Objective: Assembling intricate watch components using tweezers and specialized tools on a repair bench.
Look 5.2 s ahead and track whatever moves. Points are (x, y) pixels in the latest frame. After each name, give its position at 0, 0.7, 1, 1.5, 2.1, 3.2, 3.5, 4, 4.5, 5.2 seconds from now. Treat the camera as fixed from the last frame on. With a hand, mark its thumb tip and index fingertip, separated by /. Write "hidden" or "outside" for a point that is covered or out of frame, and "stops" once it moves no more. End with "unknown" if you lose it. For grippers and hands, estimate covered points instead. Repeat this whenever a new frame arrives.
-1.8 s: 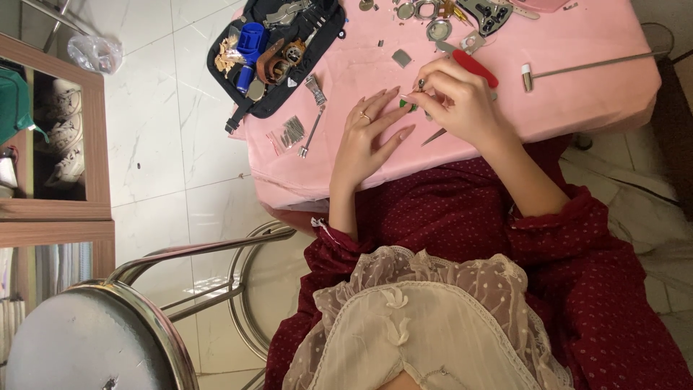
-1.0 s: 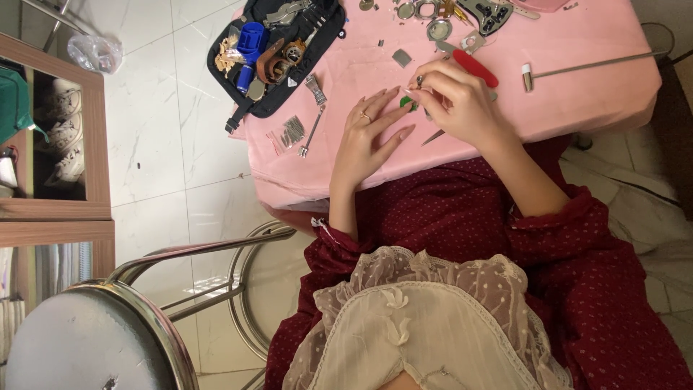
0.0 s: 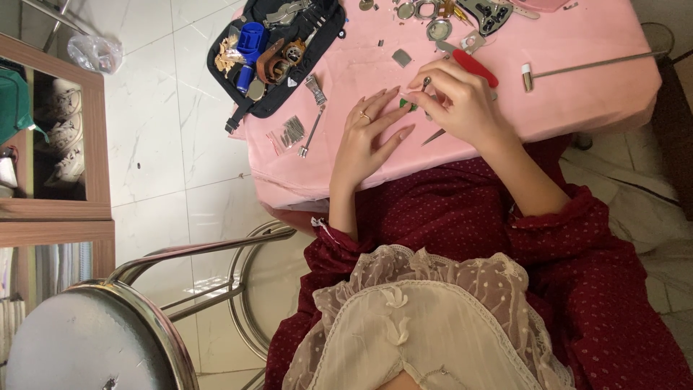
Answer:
small silver precision screwdriver: (424, 85) (441, 74) (429, 66) (419, 74) (431, 80) stops
metal tweezers: (434, 136) (434, 136) (434, 136) (434, 136) (445, 131) (441, 103) stops
right hand: (408, 93)/(417, 90) (422, 76)/(426, 79) (422, 69)/(426, 66) (424, 78)/(427, 68) (437, 134)/(444, 124) (436, 93)/(446, 93) stops

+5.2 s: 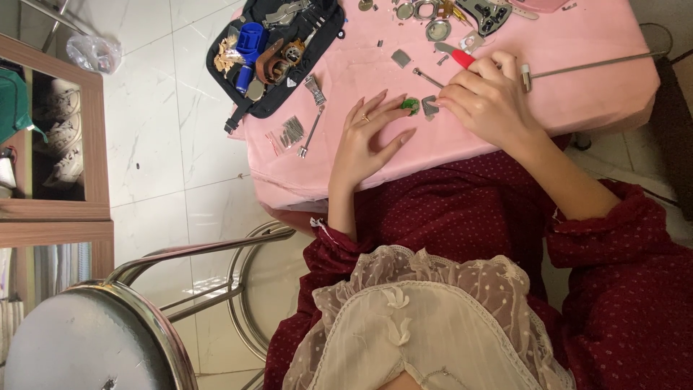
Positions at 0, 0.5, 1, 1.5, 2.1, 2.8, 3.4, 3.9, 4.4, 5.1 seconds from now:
left hand: (410, 137)/(411, 115) (410, 137)/(411, 114) (410, 137)/(411, 114) (410, 137)/(411, 114) (416, 136)/(415, 104) (416, 132)/(408, 88) (413, 133)/(407, 90) (411, 133)/(407, 94) stops

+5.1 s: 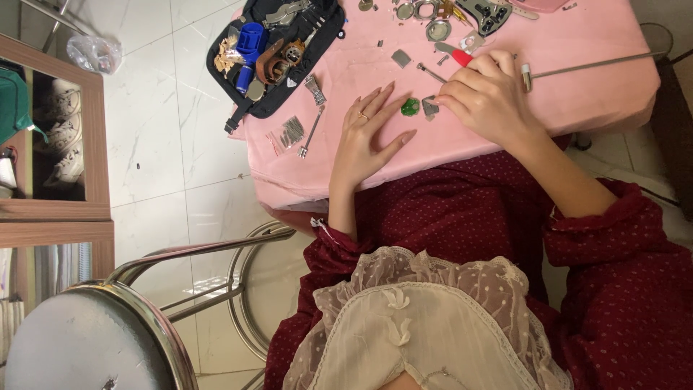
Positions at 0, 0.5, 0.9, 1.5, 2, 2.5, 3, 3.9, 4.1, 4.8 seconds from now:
metal tweezers: (435, 101) (436, 102) (437, 102) (434, 99) (434, 98) (436, 96) (450, 92) (458, 92) stops
left hand: (411, 134)/(407, 96) (411, 134)/(408, 96) (411, 134)/(407, 97) (412, 133)/(397, 84) (410, 131)/(397, 85) stops
right hand: (431, 90)/(443, 92) (432, 92)/(443, 93) (431, 93)/(443, 93) (429, 92)/(442, 94) (431, 91)/(443, 93) (430, 92)/(443, 92) (434, 89)/(450, 88) (437, 90)/(454, 74) (437, 90)/(451, 73) (433, 99)/(447, 77)

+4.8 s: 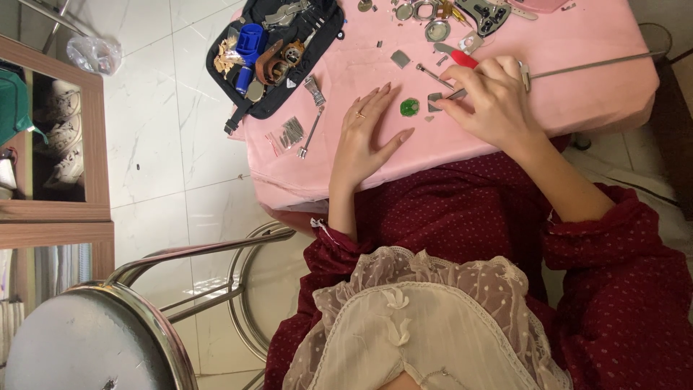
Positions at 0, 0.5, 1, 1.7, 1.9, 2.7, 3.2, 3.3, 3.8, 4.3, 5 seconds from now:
right hand: (432, 99)/(446, 77) (434, 89)/(454, 65) (431, 88)/(455, 88) (431, 88)/(455, 89) (432, 88)/(456, 89) (443, 77)/(456, 81) (441, 84)/(458, 86) stops

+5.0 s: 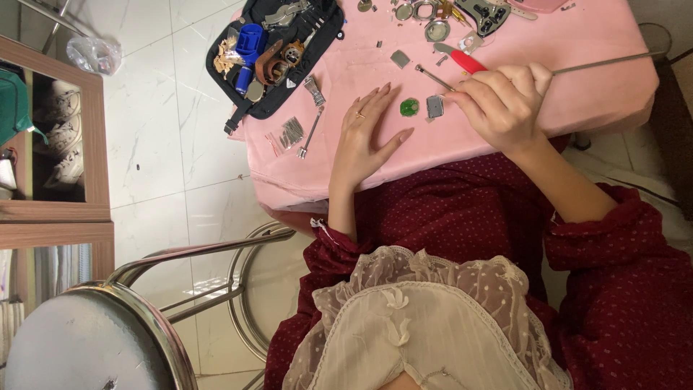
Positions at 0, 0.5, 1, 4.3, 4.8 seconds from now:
left hand: (409, 132)/(398, 90) (409, 132)/(398, 89) (409, 131)/(398, 89) (305, 276)/(208, 285) (323, 106)/(313, 85)
right hand: (440, 86)/(459, 87) (445, 75)/(457, 80) (445, 73)/(456, 78) unknown

